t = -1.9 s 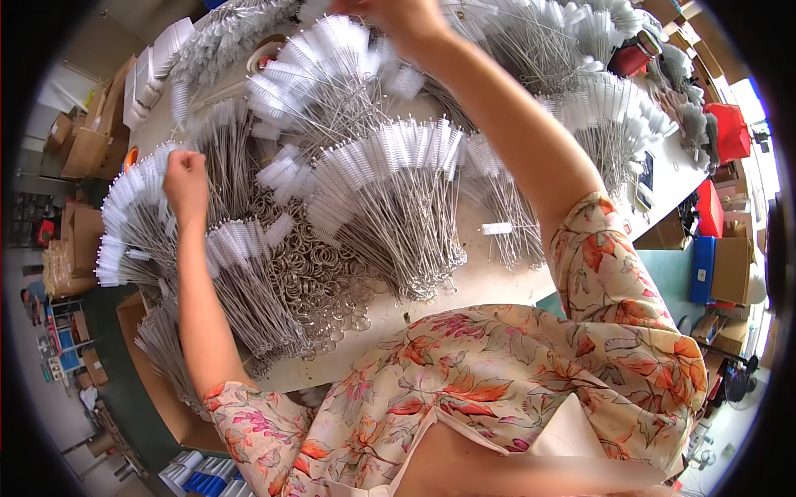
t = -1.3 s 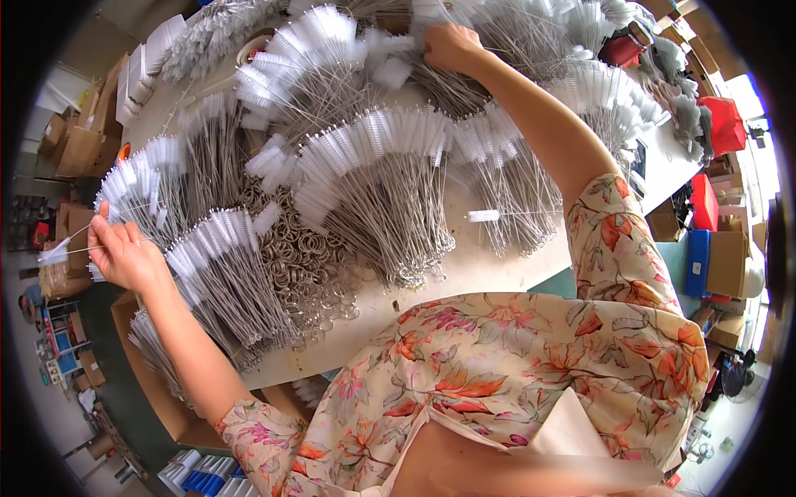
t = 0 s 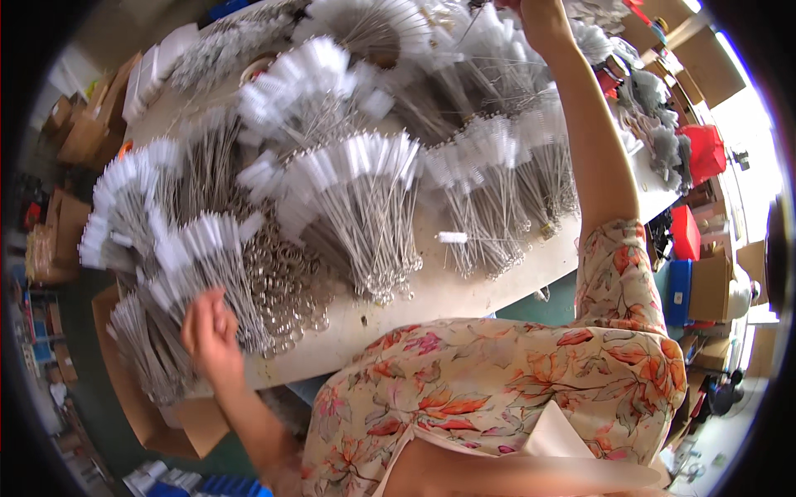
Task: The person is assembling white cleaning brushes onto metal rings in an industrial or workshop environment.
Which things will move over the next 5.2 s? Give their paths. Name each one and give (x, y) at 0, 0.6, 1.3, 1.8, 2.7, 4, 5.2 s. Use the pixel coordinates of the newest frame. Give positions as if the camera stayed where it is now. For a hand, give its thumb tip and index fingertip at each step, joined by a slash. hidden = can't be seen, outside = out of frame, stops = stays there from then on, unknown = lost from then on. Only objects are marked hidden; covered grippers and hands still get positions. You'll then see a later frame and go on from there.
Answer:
first bunch of white wire brushes: (177, 267) (305, 340) (330, 314) (502, 260) (394, 294) (306, 313) (301, 331)
metal split ring: hidden hidden hidden hidden (291, 301) (295, 324) (288, 325)
left hand: (199, 300)/(215, 291) (308, 268)/(298, 263) (329, 339)/(315, 296) (314, 279)/(309, 274) (281, 297)/(283, 283) (282, 323)/(276, 309) (289, 333)/(277, 309)
right hand: outside (339, 216)/(322, 226) (329, 319)/(333, 325) (428, 308)/(430, 307) (313, 326)/(306, 320) (309, 321)/(312, 319) (308, 339)/(304, 335)

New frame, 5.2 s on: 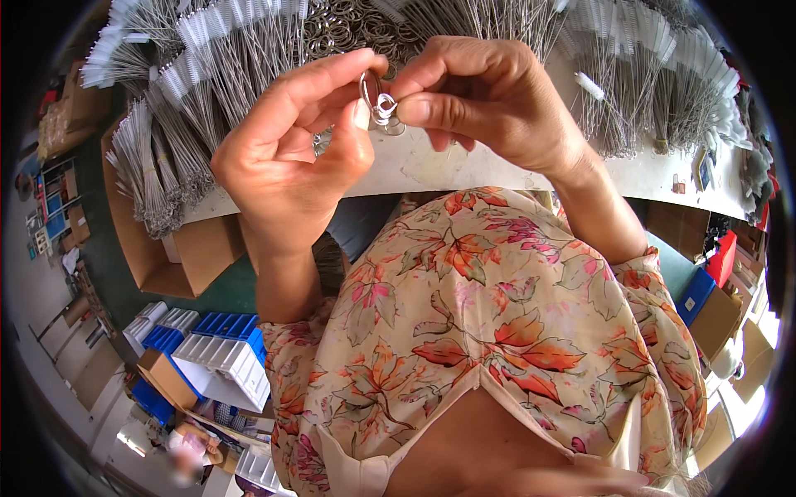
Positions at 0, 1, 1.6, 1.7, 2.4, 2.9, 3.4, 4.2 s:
first bunch of white wire brushes: (389, 109) (504, 149) (483, 151) stops
metal split ring: (371, 92) (398, 156) (376, 175) stops
second bunch of white wire brushes: hidden hidden hidden hidden (629, 81) (729, 81) hidden (715, 145)
left hand: (366, 109)/(361, 59) (295, 73)/(295, 63) (218, 30)/(220, 32) (174, 34)/(181, 33) (151, 141)/(154, 143) (128, 155)/(130, 151) (136, 110)/(157, 86) (288, 84)/(312, 89)
right hand: (404, 120)/(393, 116) (428, 165)/(412, 160) outside outside (631, 88)/(632, 77) (717, 92)/(710, 87) unknown

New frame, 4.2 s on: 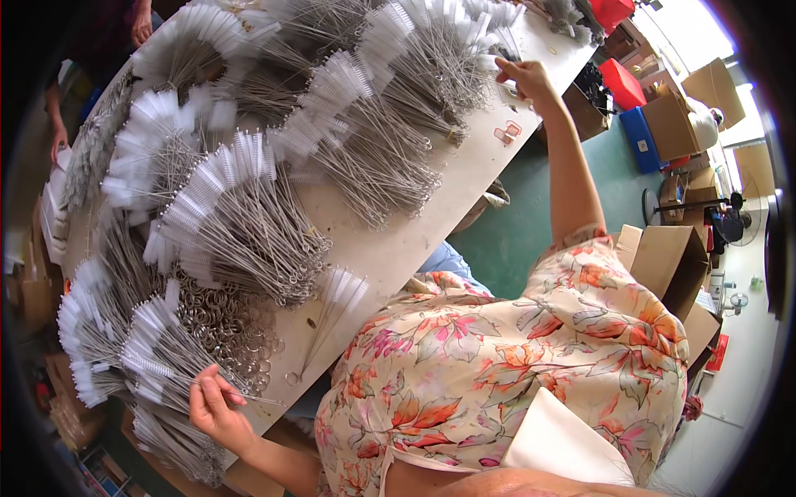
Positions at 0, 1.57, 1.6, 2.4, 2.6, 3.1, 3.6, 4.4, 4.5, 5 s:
first bunch of white wire brushes: (331, 316) (331, 316) (331, 316) (331, 316) (332, 312) (334, 305) (276, 349) (242, 361) (243, 359) (232, 384)
metal split ring: (294, 379) hidden hidden hidden hidden (286, 377) (247, 404) (189, 433) (183, 428) (178, 435)
second bunch of white wire brushes: (495, 60) (171, 250) (159, 301) (266, 349) (322, 353) (379, 276) (282, 380) (217, 409) (220, 408) (212, 418)
left hand: (203, 377)/(216, 368) (224, 276)/(205, 266) (217, 285)/(196, 280) (298, 400)/(212, 325) (293, 371)/(272, 359) (289, 373)/(288, 377) (252, 395)/(243, 382) (190, 415)/(159, 403) (186, 416)/(160, 394) (164, 419)/(166, 400)
right hand: (495, 61)/(499, 78) (193, 286)/(179, 273) (199, 310)/(172, 283) (268, 348)/(269, 349) (284, 357)/(294, 360) (354, 307)/(347, 307) (281, 380)/(282, 379) (196, 407)/(192, 395) (201, 405)/(197, 394) (195, 404)/(196, 395)

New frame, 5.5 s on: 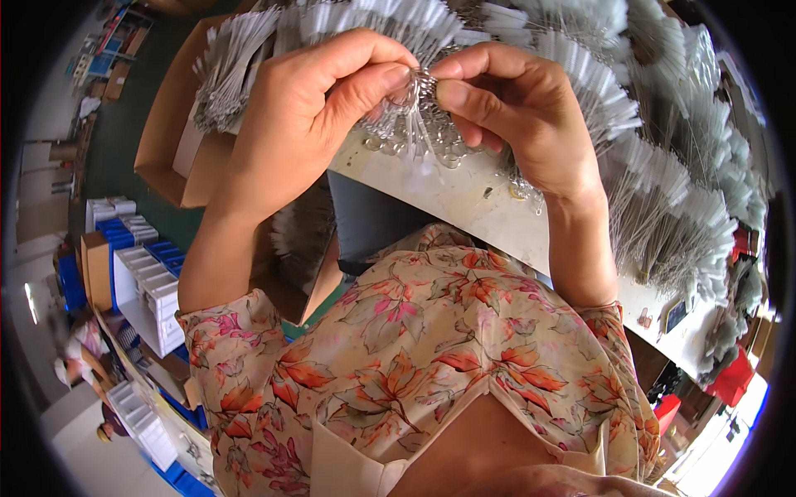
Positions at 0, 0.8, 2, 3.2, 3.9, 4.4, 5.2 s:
third bunch of white wire brushes: hidden hidden hidden hidden (641, 113) (651, 97) (718, 161)
left hand: (396, 68)/(414, 59) (317, 202)/(313, 205) outside outside outside (301, 31)/(310, 19) (263, 73)/(292, 69)
right hand: (446, 87)/(435, 82) (427, 193)/(423, 187) (616, 127)/(609, 119) unknown

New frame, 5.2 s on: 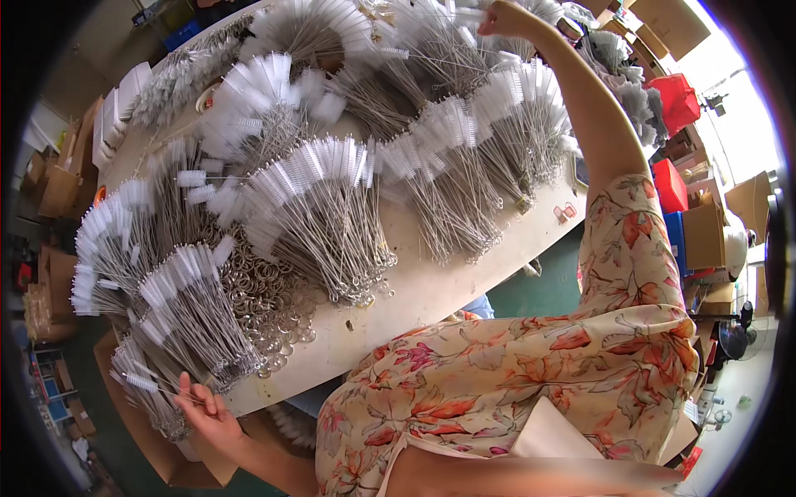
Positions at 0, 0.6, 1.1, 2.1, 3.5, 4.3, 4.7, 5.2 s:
third bunch of white wire brushes: (470, 34) (434, 3) (276, 122) hidden (431, 348) (420, 273) (317, 299) (294, 318)
metal split ring: hidden hidden hidden hidden hidden hidden (275, 283) (278, 301)
left hand: (173, 401)/(180, 378) (201, 401)/(210, 386) (237, 260)/(230, 235) (189, 312)/(218, 244) (374, 359)/(363, 347) (285, 279)/(276, 281) (268, 280)/(259, 282) (265, 306)/(276, 300)
right hand: (479, 32)/(477, 30) (435, 10)/(444, 10) (253, 81)/(235, 109) (270, 352)/(272, 357) (377, 351)/(390, 359) (353, 296)/(348, 295) (324, 304)/(324, 297) (300, 321)/(299, 312)

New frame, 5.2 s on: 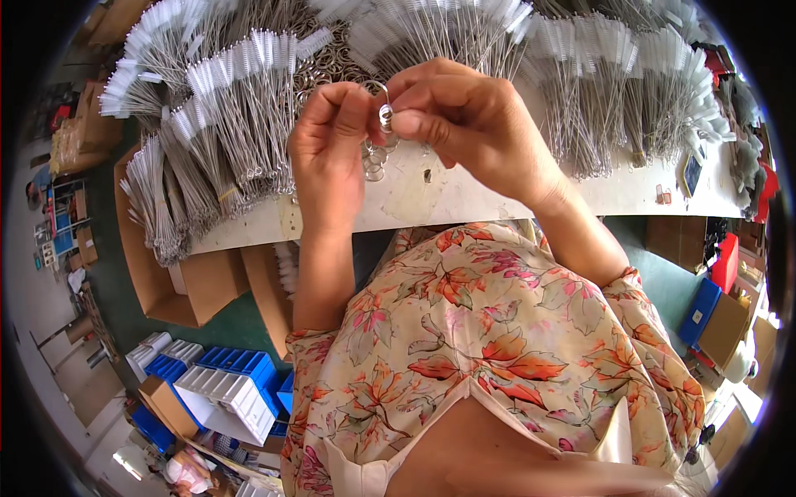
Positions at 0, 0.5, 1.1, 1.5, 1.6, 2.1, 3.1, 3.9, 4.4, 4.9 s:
third bunch of white wire brushes: (389, 119) (398, 174) (387, 115) (380, 131) (382, 138) (376, 134) (489, 193) (458, 193) stops
metal split ring: (373, 96) (384, 139) (371, 133) (373, 132) (372, 138) (362, 132) (387, 210) (370, 217) stops
left hand: (353, 94)/(368, 95) (369, 132)/(375, 110) (365, 151)/(346, 108) (359, 140)/(357, 95) (360, 143)/(361, 99) (356, 144)/(351, 100) (198, 146)/(201, 141) (158, 191)/(162, 192) (238, 108)/(231, 113) (204, 126)/(207, 115)
right hand: (398, 126)/(397, 117) (406, 180)/(402, 165) (401, 120)/(389, 124) (395, 125)/(392, 133) (397, 134)/(395, 142) (391, 128)/(387, 131) (409, 212)/(404, 210) (447, 30)/(451, 29) outside (630, 79)/(631, 83)

